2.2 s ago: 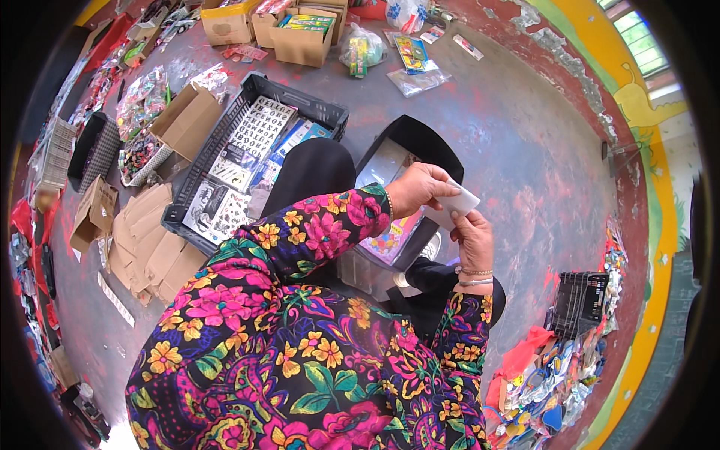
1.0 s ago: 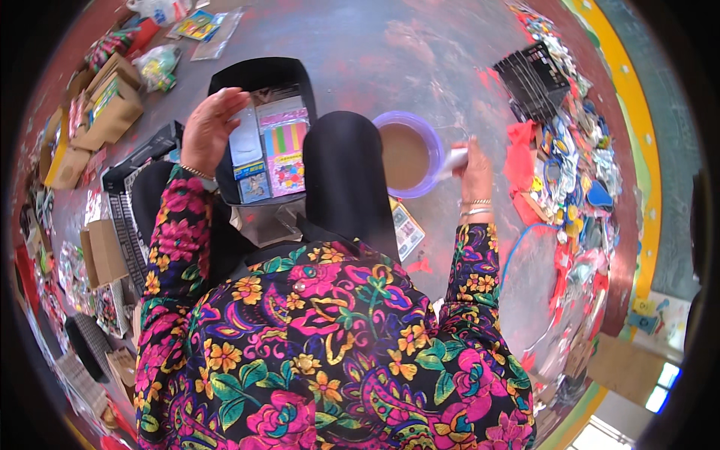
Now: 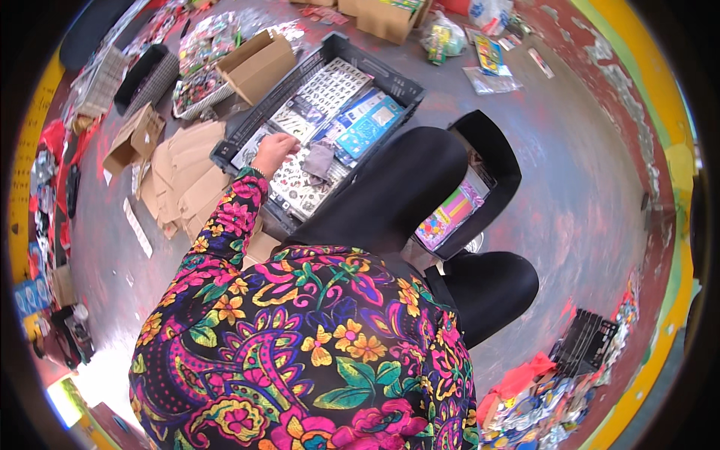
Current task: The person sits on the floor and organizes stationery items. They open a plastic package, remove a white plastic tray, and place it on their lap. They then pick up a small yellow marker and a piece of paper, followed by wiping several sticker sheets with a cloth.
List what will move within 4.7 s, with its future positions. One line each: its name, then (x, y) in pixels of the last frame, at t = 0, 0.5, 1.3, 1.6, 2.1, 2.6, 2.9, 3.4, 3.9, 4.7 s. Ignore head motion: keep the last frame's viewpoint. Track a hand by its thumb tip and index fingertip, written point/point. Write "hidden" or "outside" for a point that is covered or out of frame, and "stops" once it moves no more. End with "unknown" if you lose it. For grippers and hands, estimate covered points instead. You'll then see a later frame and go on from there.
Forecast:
mauve-grey cleaning cloth: (319, 159) (320, 158) (311, 152) (313, 148) (314, 154) (320, 158) (321, 159) (323, 157) (326, 160) (461, 178)
left hand: (290, 139)/(295, 142) (316, 169)/(314, 167) (312, 163)/(304, 157) (317, 158)/(308, 156) (319, 167)/(307, 161) (318, 169)/(310, 161) (318, 169)/(311, 163) (321, 168)/(314, 161) (325, 163)/(318, 159) (440, 172)/(441, 174)
right hand: (438, 273)/(425, 277) (420, 294)/(410, 298) (397, 333)/(388, 334) (396, 332)/(388, 332) (395, 332)/(388, 332) (394, 334)/(387, 334) (395, 336)/(388, 335) (396, 338)/(390, 337) (402, 363)/(402, 362) (473, 207)/(475, 186)

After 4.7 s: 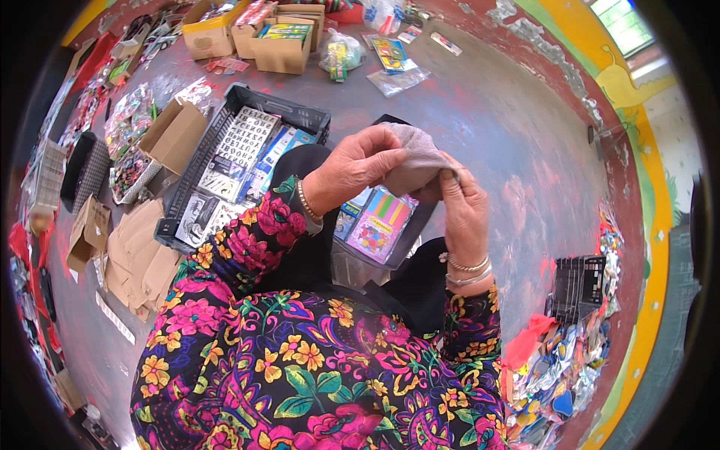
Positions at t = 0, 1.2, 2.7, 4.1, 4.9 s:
mauve-grey cleaning cloth: (414, 160) (422, 191) (392, 176) (418, 197) (472, 228)
left hand: (399, 151)/(399, 155) (408, 285)/(415, 285) (378, 141)/(380, 139) (427, 261)/(445, 247) (255, 194)/(259, 195)
right hand: (439, 174)/(432, 158) (435, 178)/(420, 166) (415, 206)/(425, 175) (421, 201)/(412, 193) (456, 194)/(473, 177)

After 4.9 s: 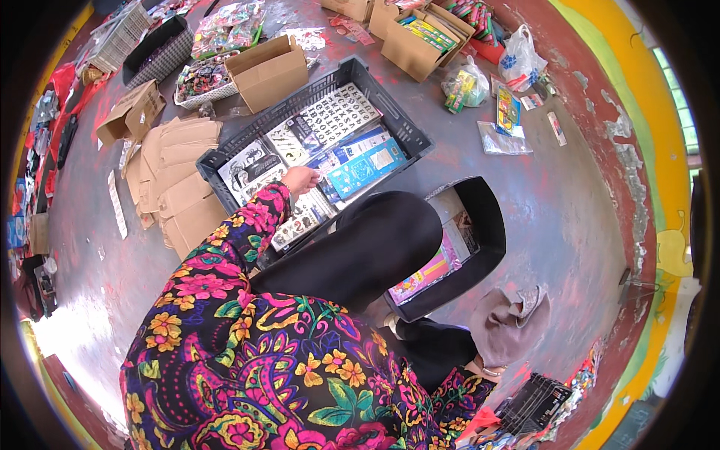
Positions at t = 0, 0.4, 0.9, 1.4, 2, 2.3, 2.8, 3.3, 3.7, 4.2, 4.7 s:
mauve-grey cleaning cloth: (510, 325) (503, 310) (502, 308) (501, 313) (511, 281) (502, 276) (502, 272) (502, 253) (522, 254) (511, 260) (490, 256)
long blue-backed sticker pack: (366, 169) (366, 169) (370, 174) (353, 145) (526, 234) (524, 260) (507, 249) (500, 258) (488, 284) (504, 254) (496, 251)
left hand: (313, 172)/(316, 176) (334, 182)/(324, 175) (350, 184)/(337, 176) (347, 156)/(348, 152) (496, 249)/(518, 213) (501, 268)/(514, 246) (513, 233)/(518, 238) (498, 256)/(505, 253) (488, 288)/(512, 270) (509, 244)/(518, 237) (509, 214)/(514, 227)
right hand: (513, 290)/(534, 283) (504, 285)/(527, 277) (498, 286)/(522, 278) (488, 288)/(513, 274) (512, 271)/(503, 251) (529, 263)/(531, 252) (534, 266)/(524, 251) (500, 255)/(520, 231) (524, 256)/(537, 241) (518, 248)/(514, 232) (497, 250)/(496, 239)

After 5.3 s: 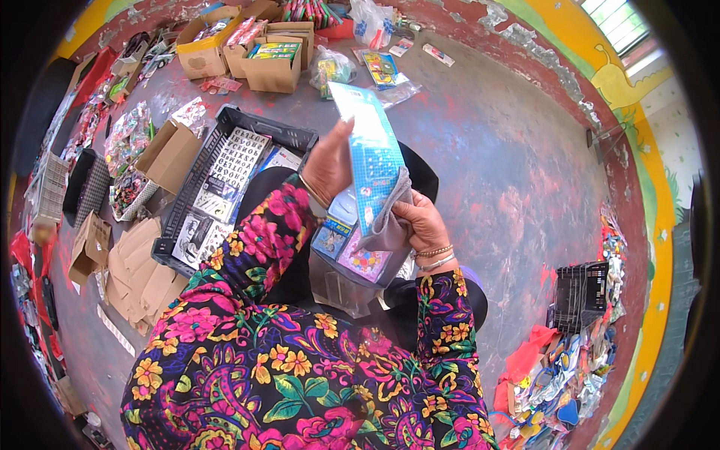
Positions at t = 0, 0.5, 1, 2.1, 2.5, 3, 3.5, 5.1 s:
mauve-grey cleaning cloth: (389, 218) (419, 197) (373, 175) (434, 176) (460, 172) (376, 176) (396, 164) (384, 164)
long blue-backed sticker pack: (372, 155) (356, 139) (388, 150) (400, 169) (378, 160) (389, 172) (381, 202) (380, 174)
left hand: (354, 119)/(372, 117) (353, 129)/(368, 123) (365, 139)/(397, 148) (389, 147)/(407, 154) (369, 138)/(390, 146) (369, 140)/(400, 150) (379, 154)/(411, 165) (370, 144)/(394, 147)
right hand: (394, 201)/(388, 191) (430, 187)/(420, 180) (359, 191)/(388, 154) (416, 175)/(408, 168) (482, 181)/(463, 163) (361, 194)/(377, 156) (382, 181)/(403, 149) (374, 181)/(386, 149)

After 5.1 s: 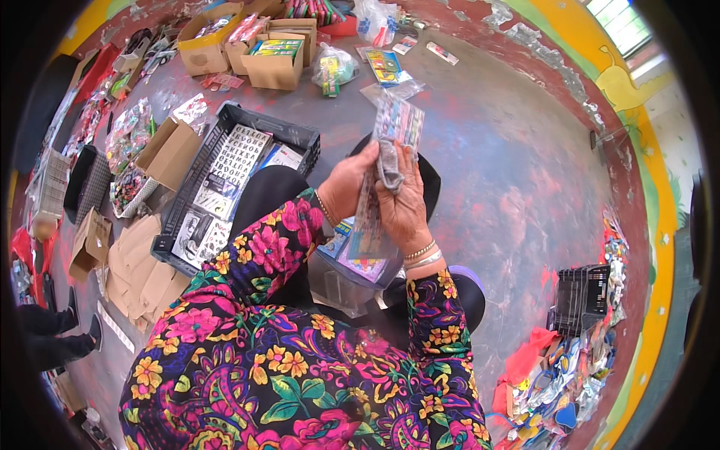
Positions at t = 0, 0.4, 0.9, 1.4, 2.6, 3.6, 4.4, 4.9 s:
mauve-grey cleaning cloth: (389, 164) (345, 209) (383, 243) hidden (332, 145) (350, 161) (351, 162) (356, 162)
long blue-backed sticker pack: (385, 174) (351, 141) (349, 132) (402, 171) (382, 218) (380, 196) (381, 191) (377, 174)
left hand: (376, 144)/(399, 147) (323, 109)/(354, 102) (314, 101)/(339, 92) (373, 122)/(408, 132) (307, 125)/(326, 110) (325, 137)/(343, 129) (310, 137)/(337, 132) (334, 140)/(352, 131)
right hand: (380, 181)/(391, 150) (346, 227)/(341, 193) (397, 209)/(392, 184) (425, 183)/(412, 178) (404, 217)/(399, 208) (365, 247)/(368, 247) (363, 246)/(363, 244) (348, 247)/(344, 230)

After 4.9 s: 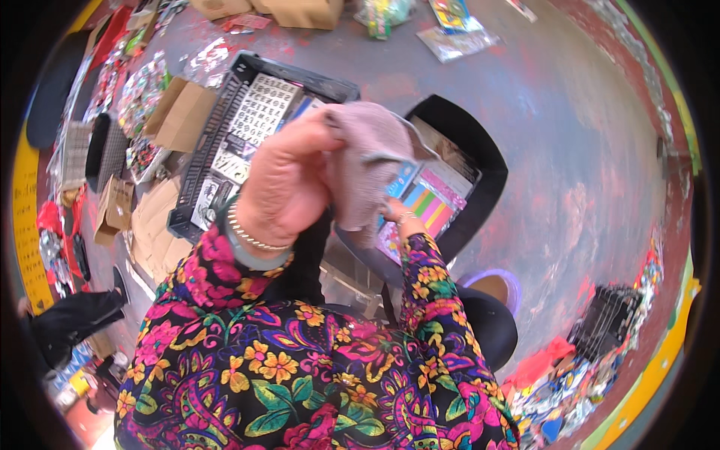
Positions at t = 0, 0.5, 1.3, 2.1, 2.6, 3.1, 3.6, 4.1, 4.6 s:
mauve-grey cleaning cloth: (369, 160) (437, 144) (445, 156) (559, 235) (545, 232) (532, 218) (517, 213) (508, 177) (447, 183)
temporary tattoo sticker sheet pack: (219, 225) (219, 225) (219, 225) (219, 225) (221, 229) (192, 237) (145, 236) (142, 205) (196, 295)
left hand: (336, 129)/(368, 110) (420, 151)/(425, 133) (446, 209)/(446, 202) (261, 214)/(267, 197) (280, 211)/(283, 203) (259, 229)/(264, 224) (211, 177)/(216, 174) (192, 132)/(212, 100) (276, 160)/(287, 146)
right hand: (378, 210)/(376, 190) (439, 161)/(429, 145) (502, 166)/(474, 135) (605, 238)/(607, 213) (570, 220)/(589, 202) (554, 210)/(573, 190) (517, 190)/(524, 182) (559, 199)/(549, 160) (481, 190)/(460, 150)

